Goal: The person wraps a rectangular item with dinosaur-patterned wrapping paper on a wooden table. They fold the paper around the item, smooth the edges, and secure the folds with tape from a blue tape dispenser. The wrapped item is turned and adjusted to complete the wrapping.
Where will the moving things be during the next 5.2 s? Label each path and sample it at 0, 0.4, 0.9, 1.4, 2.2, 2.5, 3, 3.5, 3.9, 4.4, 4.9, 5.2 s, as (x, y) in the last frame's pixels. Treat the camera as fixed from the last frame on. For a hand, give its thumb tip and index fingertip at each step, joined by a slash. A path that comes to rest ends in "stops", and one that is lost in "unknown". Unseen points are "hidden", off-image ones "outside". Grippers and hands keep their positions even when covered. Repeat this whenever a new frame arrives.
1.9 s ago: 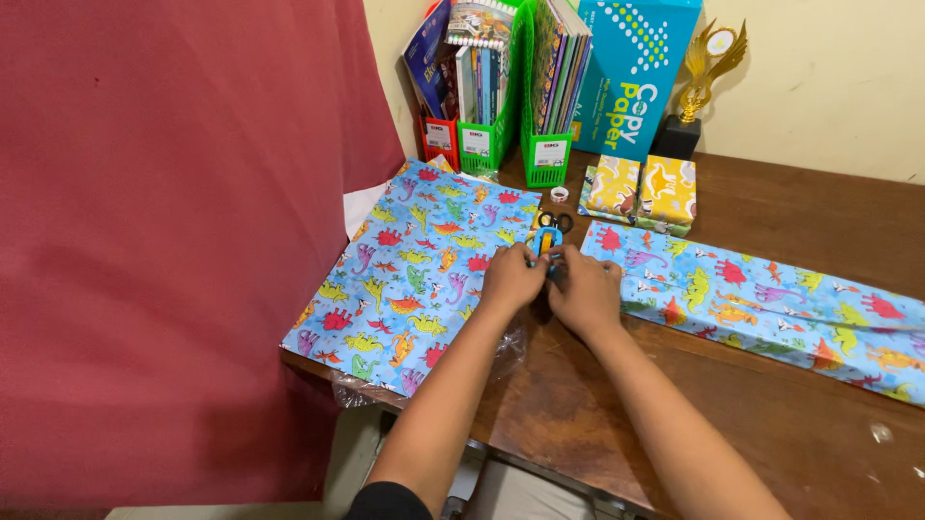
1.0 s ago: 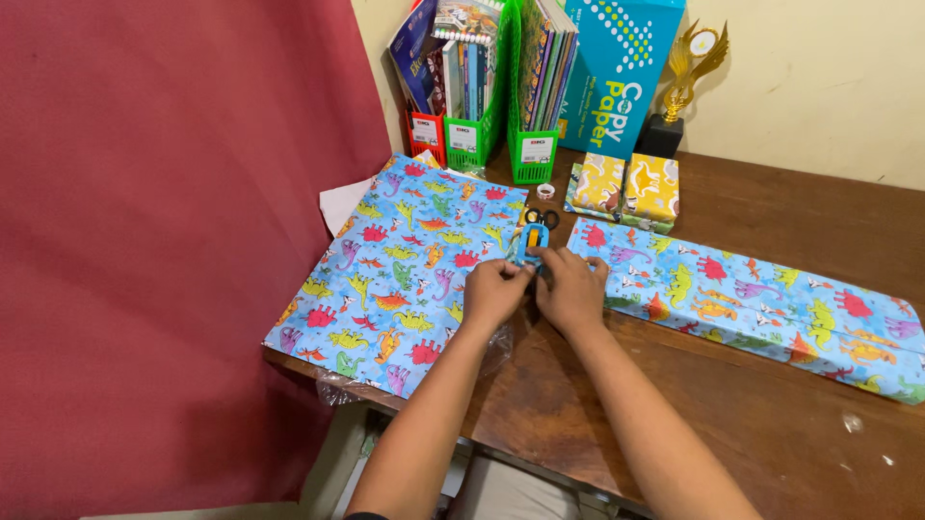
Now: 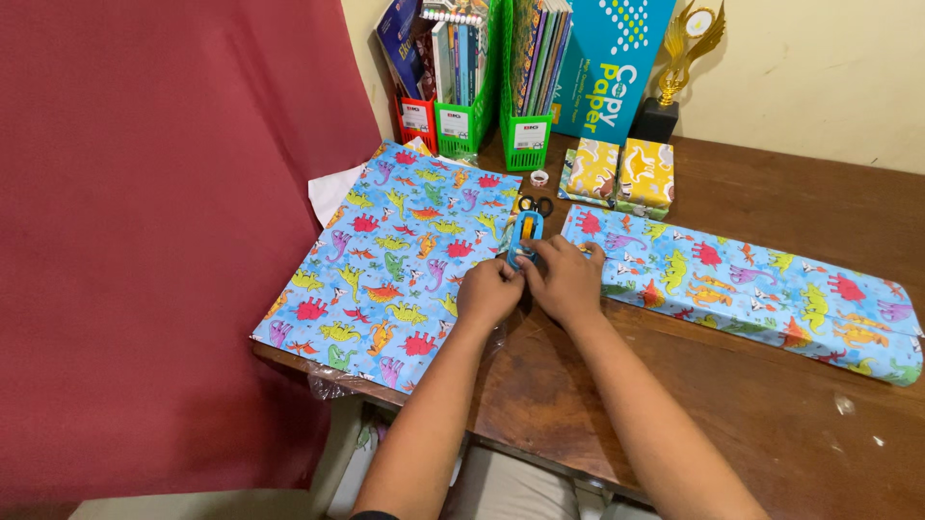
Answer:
long package in blue dinosaur paper: (737, 289) (737, 289) (737, 288) (724, 287) (730, 299) (731, 310) stops
piece of clear tape: (515, 269) (514, 272) (575, 268) (706, 296) (664, 289) (676, 286) (690, 278) (679, 266) (659, 272) stops
left hand: (523, 273)/(513, 282) (523, 279)/(514, 287) (583, 271)/(570, 269) (708, 285)/(694, 261) (663, 291)/(660, 270) (677, 284)/(664, 281) (692, 290)/(682, 286) (679, 272)/(675, 262) (666, 280)/(646, 265) stops
right hand: (522, 261)/(526, 246) (525, 267)/(524, 249) (606, 254)/(612, 228) (704, 299)/(710, 271) (673, 307)/(679, 271) (684, 290)/(694, 290) (696, 276)/(697, 273) (687, 257)/(693, 255) (668, 266)/(674, 263) stops

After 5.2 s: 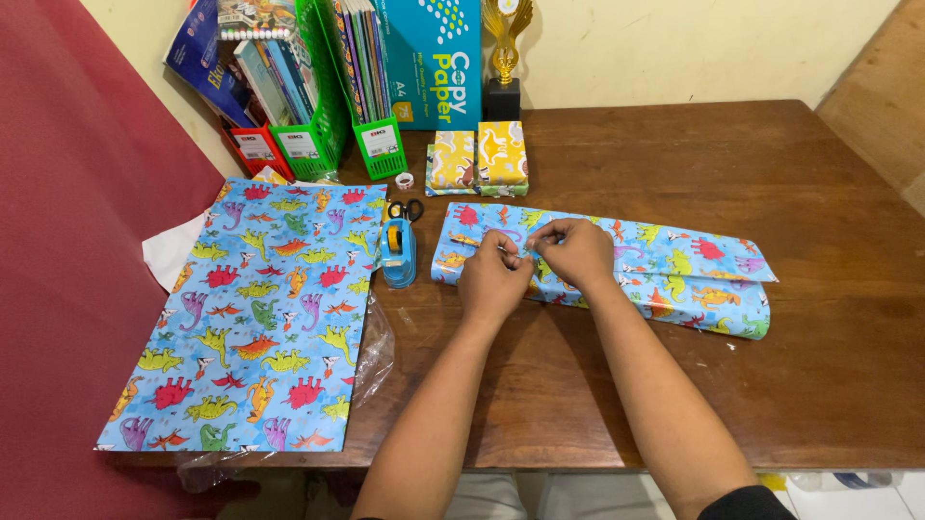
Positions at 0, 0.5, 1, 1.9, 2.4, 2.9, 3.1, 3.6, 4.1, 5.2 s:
piece of clear tape: hidden hidden hidden hidden hidden hidden hidden hidden (385, 249) (388, 280)
left hand: (529, 260)/(511, 252) (529, 261)/(512, 252) (531, 258)/(528, 257) (531, 274)/(527, 273) (522, 276)/(519, 251) (527, 262)/(496, 233) (528, 268)/(517, 233) (444, 251)/(437, 242) (385, 249)/(378, 259) (396, 286)/(394, 294)
right hand: (533, 244)/(538, 242) (533, 248)/(533, 244) (539, 294)/(531, 247) (545, 287)/(530, 247) (535, 280)/(527, 251) (616, 236)/(652, 209) (576, 244)/(601, 214) (484, 282)/(477, 242) (398, 279)/(386, 236) (391, 280)/(389, 258)

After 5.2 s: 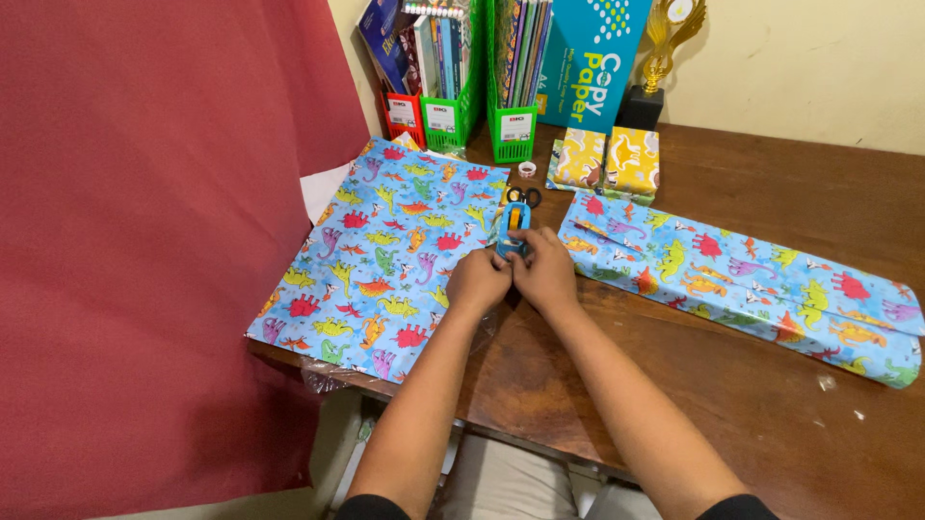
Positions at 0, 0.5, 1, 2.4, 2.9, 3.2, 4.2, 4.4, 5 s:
long package in blue dinosaur paper: (734, 283) (732, 284) (717, 276) (693, 275) (686, 277) (686, 273) (689, 276) (692, 276) (695, 288)
piece of clear tape: (503, 257) (592, 259) hidden (753, 289) (752, 292) (750, 294) (753, 299) (757, 301) hidden
left hand: (510, 264)/(504, 271) (595, 270)/(585, 255) (627, 282)/(645, 276) (763, 295)/(746, 298) (757, 301)/(747, 297) (757, 305)/(742, 285) (750, 318)/(760, 297) (760, 323)/(754, 304) (680, 298)/(630, 307)
right hand: (509, 256)/(512, 236) (603, 236)/(609, 219) (763, 296)/(787, 266) (761, 293)/(752, 286) (756, 288)/(754, 286) (749, 294)/(755, 289) (749, 294)/(764, 272) (751, 293)/(782, 267) (753, 309)/(799, 276)

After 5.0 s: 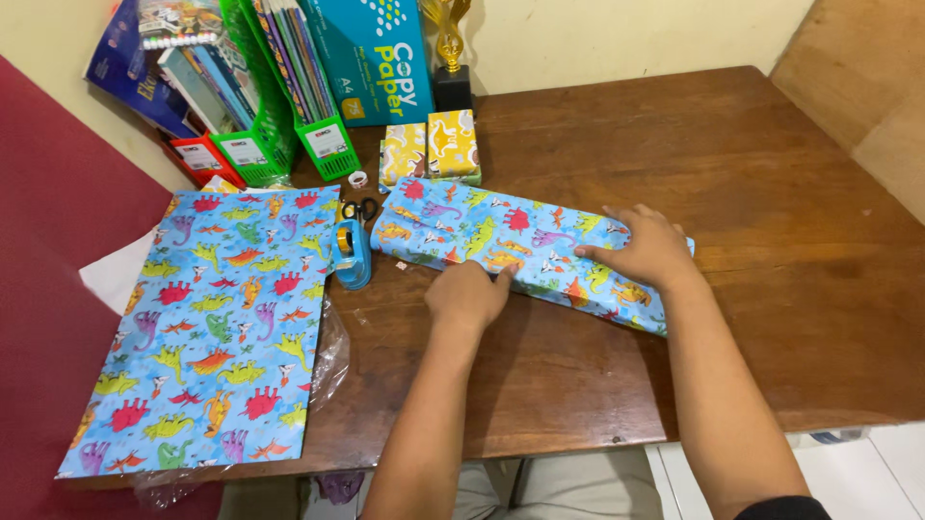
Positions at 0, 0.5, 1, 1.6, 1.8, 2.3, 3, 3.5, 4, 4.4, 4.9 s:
long package in blue dinosaur paper: (530, 251) (533, 269) (527, 274) (498, 269) (486, 241) (530, 214) (558, 220) (555, 216) stops
left hand: (515, 268)/(479, 289) (504, 260)/(486, 304) (481, 262)/(449, 283) (449, 248)/(424, 270) (445, 234)/(419, 241) (503, 219)/(461, 176) (530, 262)/(519, 238) (532, 278)/(526, 236) (575, 309)/(570, 287) (584, 323)/(581, 302) (552, 270)/(547, 255)
right hand: (580, 256)/(610, 213) (587, 278)/(608, 239) (582, 285)/(598, 245) (556, 291)/(575, 256) (546, 278)/(569, 244) (562, 241)/(559, 222) (573, 275)/(580, 200) (560, 271)/(576, 212) (582, 265)/(573, 222) (593, 269)/(577, 227) (569, 270)/(562, 240)

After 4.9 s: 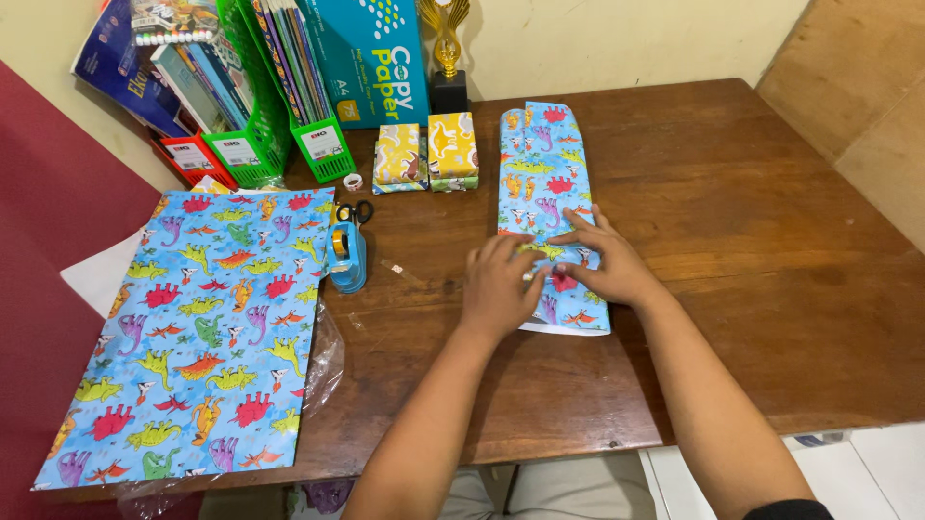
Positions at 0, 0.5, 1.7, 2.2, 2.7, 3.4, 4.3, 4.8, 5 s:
long package in blue dinosaur paper: (549, 215) (549, 222) (548, 222) (546, 223) (546, 225) (546, 230) stops
left hand: (546, 274)/(541, 258) (523, 278)/(509, 234) (528, 294)/(514, 234) (524, 290)/(502, 232) (512, 287)/(479, 265) (483, 277)/(475, 269) (508, 322)/(500, 310) (500, 313)/(489, 304) (480, 283)/(462, 278)
right hand: (563, 273)/(555, 243) (547, 276)/(555, 248) (559, 306)/(550, 236) (538, 280)/(533, 250) (529, 278)/(521, 255) (513, 276)/(508, 242) (497, 278)/(477, 245) stops

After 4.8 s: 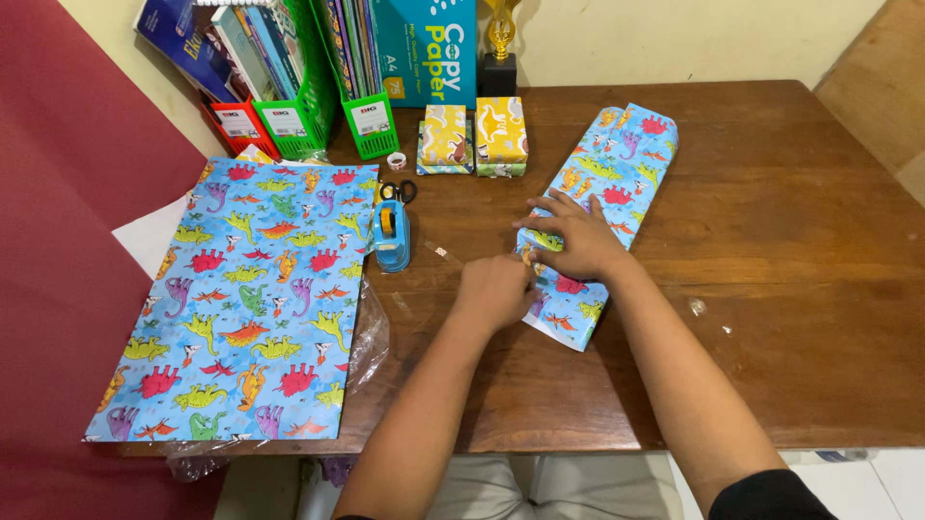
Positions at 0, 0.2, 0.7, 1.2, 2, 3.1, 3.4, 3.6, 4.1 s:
left hand: (537, 299)/(527, 290) (520, 267)/(502, 261) (508, 258)/(508, 262) (518, 262)/(510, 243) (520, 248)/(513, 240) (521, 266)/(524, 259) (537, 273)/(536, 265) (537, 274)/(537, 264) (544, 285)/(545, 283)

